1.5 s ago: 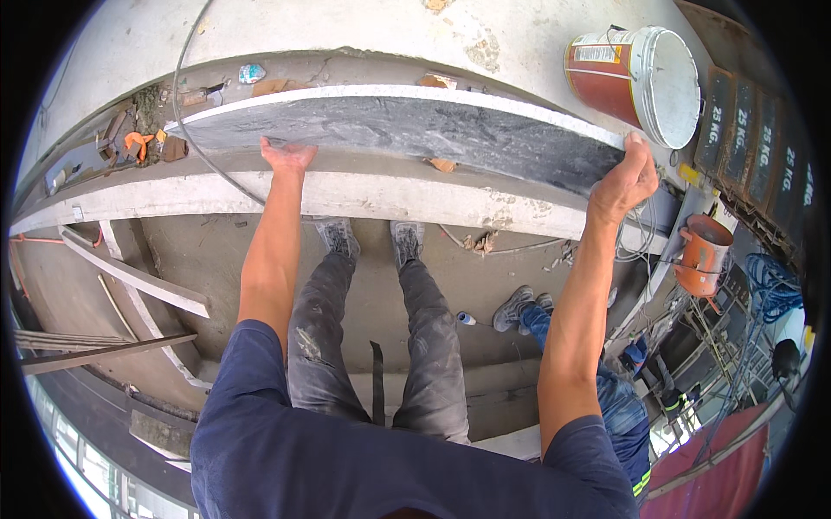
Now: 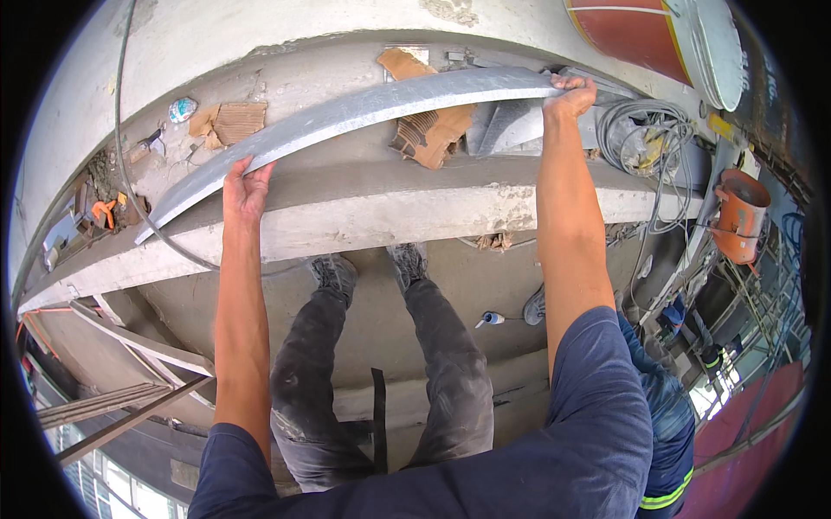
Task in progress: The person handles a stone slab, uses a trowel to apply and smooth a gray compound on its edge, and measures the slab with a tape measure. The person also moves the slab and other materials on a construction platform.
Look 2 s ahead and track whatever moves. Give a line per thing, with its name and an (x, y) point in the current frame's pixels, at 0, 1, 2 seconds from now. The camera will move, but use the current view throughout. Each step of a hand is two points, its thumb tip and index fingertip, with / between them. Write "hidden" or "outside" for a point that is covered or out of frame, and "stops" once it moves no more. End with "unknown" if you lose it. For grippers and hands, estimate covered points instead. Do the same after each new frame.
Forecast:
long gray stone slab: (364, 106) (197, 251) hidden
left hand: (248, 158)/(249, 151) (277, 371)/(272, 350) (365, 514)/(363, 509)
right hand: (589, 80)/(575, 86) (374, 372)/(376, 358) (254, 490)/(240, 478)

